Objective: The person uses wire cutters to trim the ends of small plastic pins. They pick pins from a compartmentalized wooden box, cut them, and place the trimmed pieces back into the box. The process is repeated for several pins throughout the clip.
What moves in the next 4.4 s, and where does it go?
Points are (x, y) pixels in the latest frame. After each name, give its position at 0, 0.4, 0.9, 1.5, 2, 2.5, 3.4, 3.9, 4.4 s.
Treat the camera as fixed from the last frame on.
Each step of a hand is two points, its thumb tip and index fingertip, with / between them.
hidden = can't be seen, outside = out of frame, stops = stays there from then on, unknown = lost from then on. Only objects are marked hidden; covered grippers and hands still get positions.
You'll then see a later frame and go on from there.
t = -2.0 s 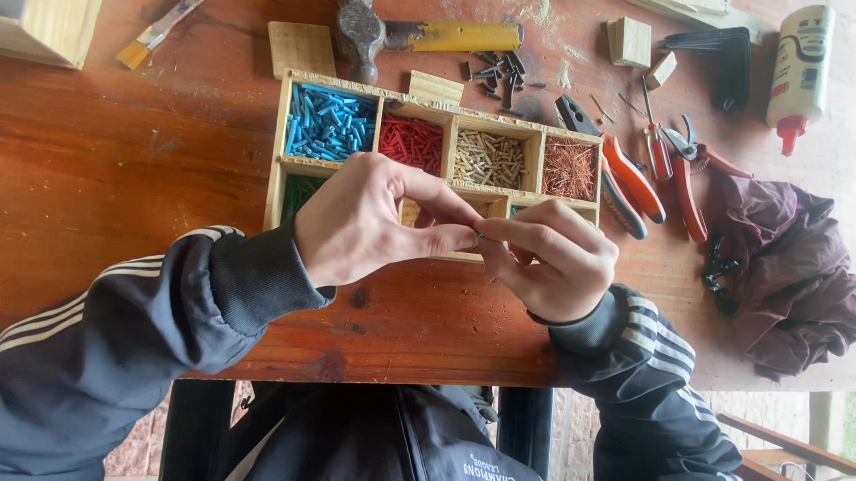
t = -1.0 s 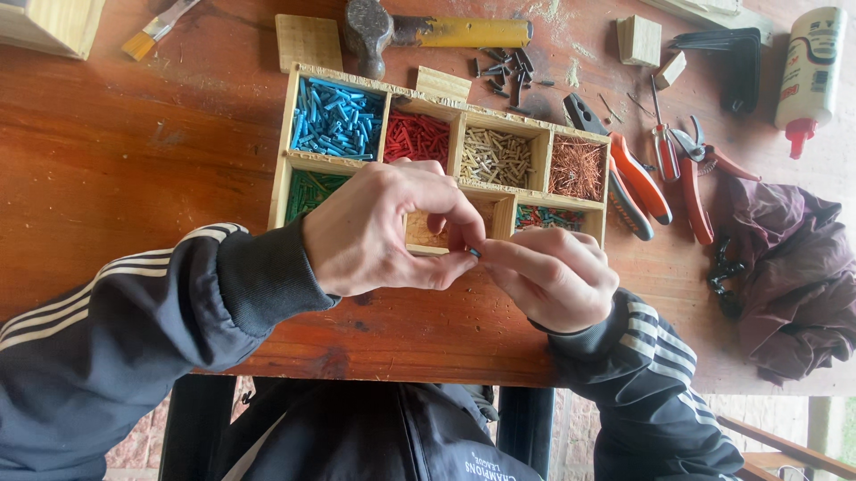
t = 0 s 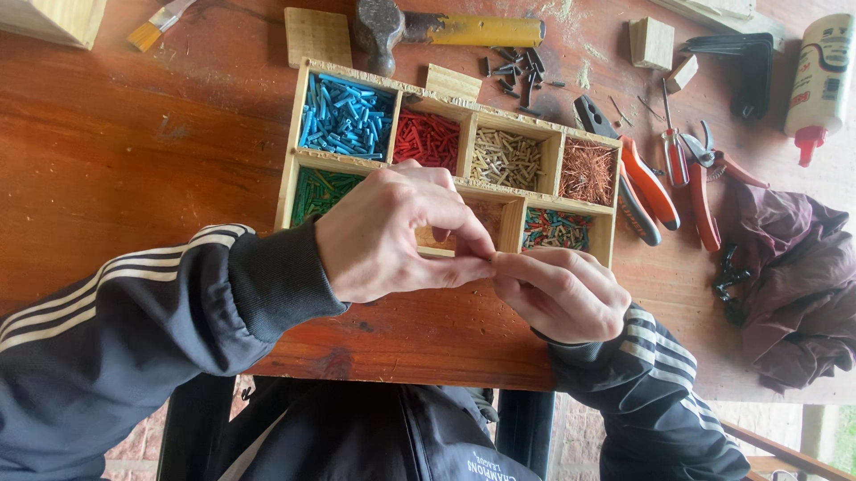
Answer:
orange and black pliers: (626, 166) (626, 166) (626, 166) (629, 168) (719, 126) (653, 213) (489, 236) (491, 246) (492, 246)
small blue plastic pin: (482, 252) (480, 246) (476, 237) (481, 232) (474, 218) (472, 207) (461, 192) stops
left hand: (490, 274)/(491, 260) (492, 271)/(495, 257) (463, 250)/(464, 241) (472, 240)/(477, 229) (468, 233)/(459, 226) (459, 223)/(454, 218) (454, 194)/(456, 196) (458, 199)/(467, 198) (459, 204)/(462, 204)
right hand: (500, 265)/(509, 259) (502, 260)/(511, 256) (668, 167)/(679, 145) (614, 193)/(635, 166) (694, 161)/(716, 156) (606, 255)/(600, 211) (491, 279)/(489, 229) (499, 281)/(484, 229) (492, 275)/(479, 242)

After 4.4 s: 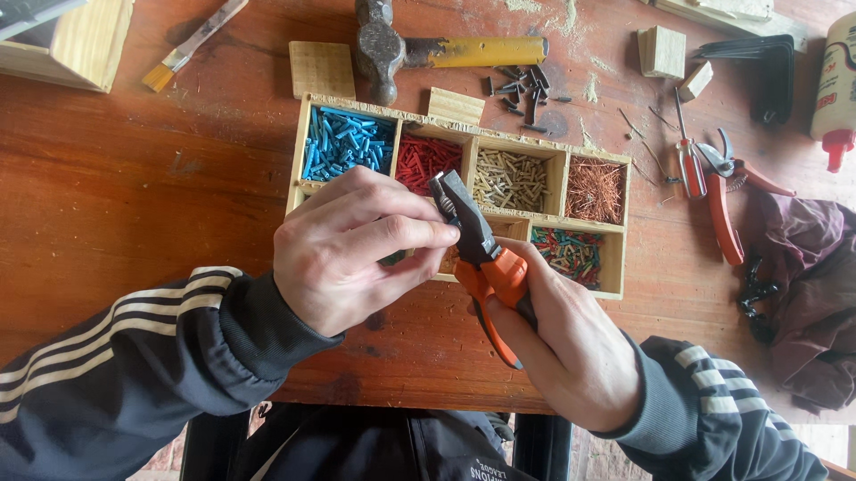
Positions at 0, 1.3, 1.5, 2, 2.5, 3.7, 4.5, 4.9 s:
orange and black pliers: (490, 270) (491, 271) (494, 274) (498, 276) (500, 274) (562, 264) (515, 271) (513, 274)
right hand: (491, 299)/(478, 265) (496, 306)/(495, 255) (497, 306)/(496, 261) (504, 309)/(503, 259) (505, 305)/(504, 259) (563, 296)/(553, 233) (524, 309)/(511, 245) (519, 306)/(511, 253)

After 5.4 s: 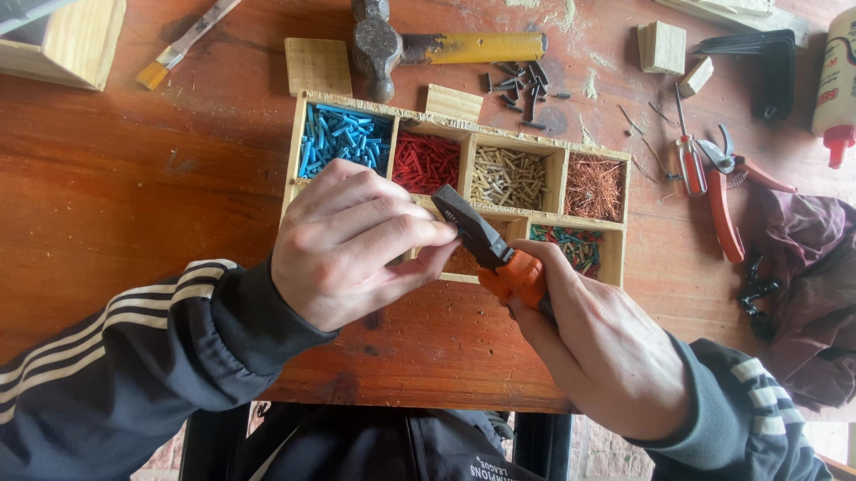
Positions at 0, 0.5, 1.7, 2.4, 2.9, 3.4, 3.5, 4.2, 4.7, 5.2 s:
orange and black pliers: (508, 271) (521, 263) (560, 268) (542, 285) (544, 288) (578, 260) (587, 251) (584, 248) (582, 250) (576, 253)
small blue plastic pin: (457, 235) (459, 232) (458, 235) (454, 226) (456, 235) hidden hidden hidden hidden (419, 206)
left hand: (455, 227)/(446, 232) (456, 232)/(446, 229) (446, 226)/(445, 229) (449, 222)/(440, 224) (457, 233)/(446, 230) (446, 226)/(446, 214) (432, 211)/(438, 212) (407, 200)/(402, 207) (400, 199)/(397, 206) (410, 199)/(403, 204)
right hand: (519, 305)/(513, 259) (531, 297)/(523, 260) (564, 304)/(560, 242) (557, 324)/(547, 262) (558, 328)/(544, 262) (586, 301)/(574, 243) (597, 285)/(588, 242) (598, 284)/(591, 233) (595, 288)/(589, 232) (587, 287)/(581, 239)

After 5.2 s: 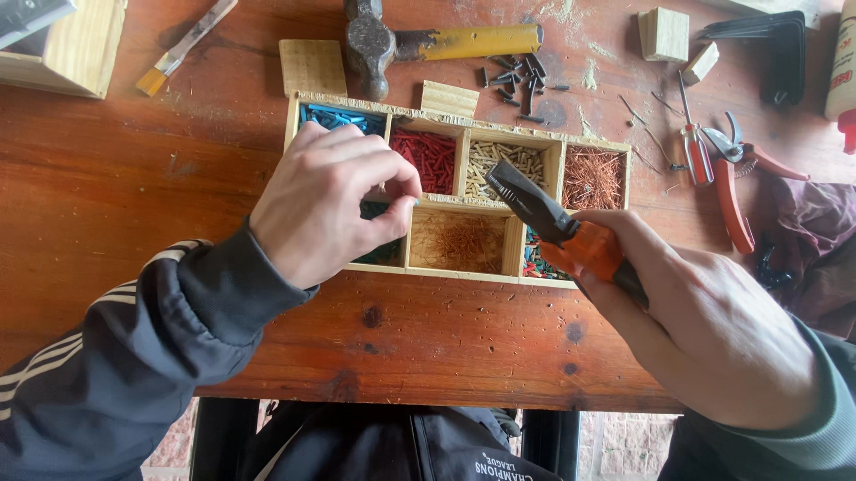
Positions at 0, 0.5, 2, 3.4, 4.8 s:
orange and black pliers: (576, 246) (540, 258) (500, 267) (497, 278) (524, 270)
small blue plastic pin: (416, 202) (429, 207) hidden hidden (434, 215)
left hand: (408, 196)/(401, 200) (430, 206)/(432, 198) (440, 223)/(440, 226) (441, 238)/(434, 246) (422, 215)/(417, 216)
right hand: (588, 279)/(582, 231) (561, 296)/(531, 238) (507, 299)/(492, 256) (463, 306)/(482, 310) (492, 298)/(501, 287)

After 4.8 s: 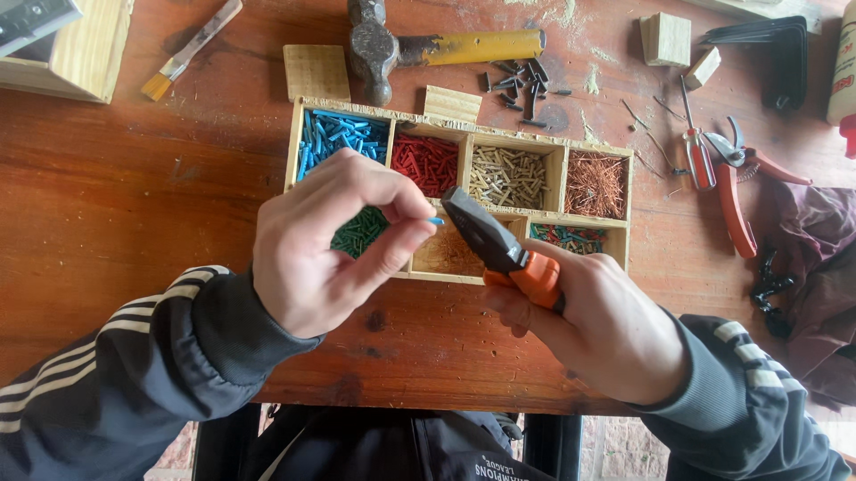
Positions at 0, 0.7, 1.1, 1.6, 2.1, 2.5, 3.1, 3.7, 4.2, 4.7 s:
orange and black pliers: (526, 274) (556, 281) (552, 293) (560, 332) (557, 375) (554, 361) (581, 292) (542, 284) (548, 288) (550, 291)
small blue plastic pin: (436, 220) (430, 222) (428, 214) (397, 181) (397, 178) (412, 187) (427, 231) (439, 246) (441, 248) (446, 249)
left hand: (424, 220)/(419, 221) (426, 223)/(430, 220) (416, 212)/(426, 214) (385, 180)/(394, 183) (384, 174)/(395, 183) (400, 188)/(402, 192) (413, 239)/(422, 232) (428, 249)/(438, 238) (443, 255)/(418, 206) (443, 251)/(407, 225)
right hand: (493, 302)/(502, 291) (518, 306)/(522, 283) (522, 329)/(523, 327) (540, 379)/(558, 376) (545, 413)/(551, 390) (546, 403)/(554, 378) (558, 334)/(546, 315) (520, 320)/(504, 284) (525, 323)/(511, 289) (529, 325)/(514, 292)

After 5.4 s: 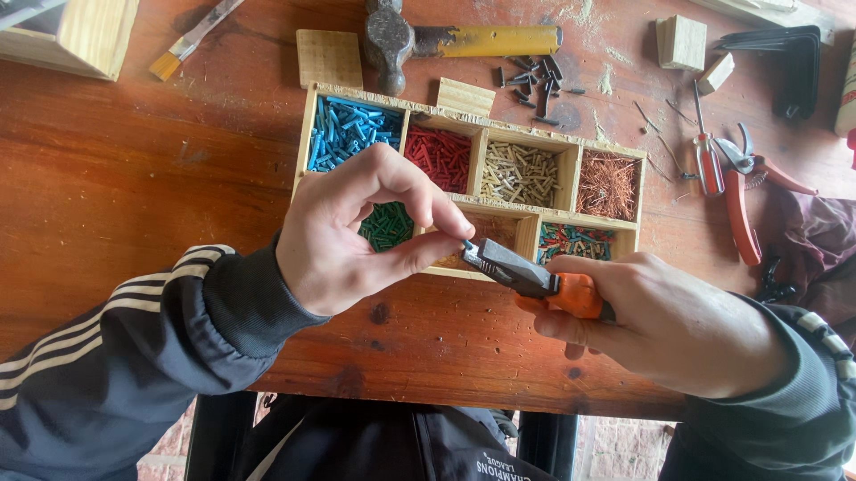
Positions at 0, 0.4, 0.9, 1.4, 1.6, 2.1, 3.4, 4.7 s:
orange and black pliers: (562, 293) (551, 263) (521, 273) (519, 274) (519, 272) (510, 276) (533, 273) (515, 276)
small blue plastic pin: (467, 244) (468, 241) hidden hidden hidden hidden (454, 222) (478, 238)
left hand: (460, 244)/(422, 222) (462, 245)/(457, 251) (463, 271)/(471, 263) (472, 261)/(481, 266) (466, 255)/(481, 261) (467, 251)/(456, 261) (446, 246)/(359, 238) (471, 243)/(408, 269)
right hand: (538, 324)/(532, 298) (533, 287)/(521, 291) (498, 302)/(515, 321) (486, 299)/(522, 311) (488, 297)/(531, 322) (501, 306)/(521, 341) (514, 299)/(537, 325) (496, 299)/(498, 296)

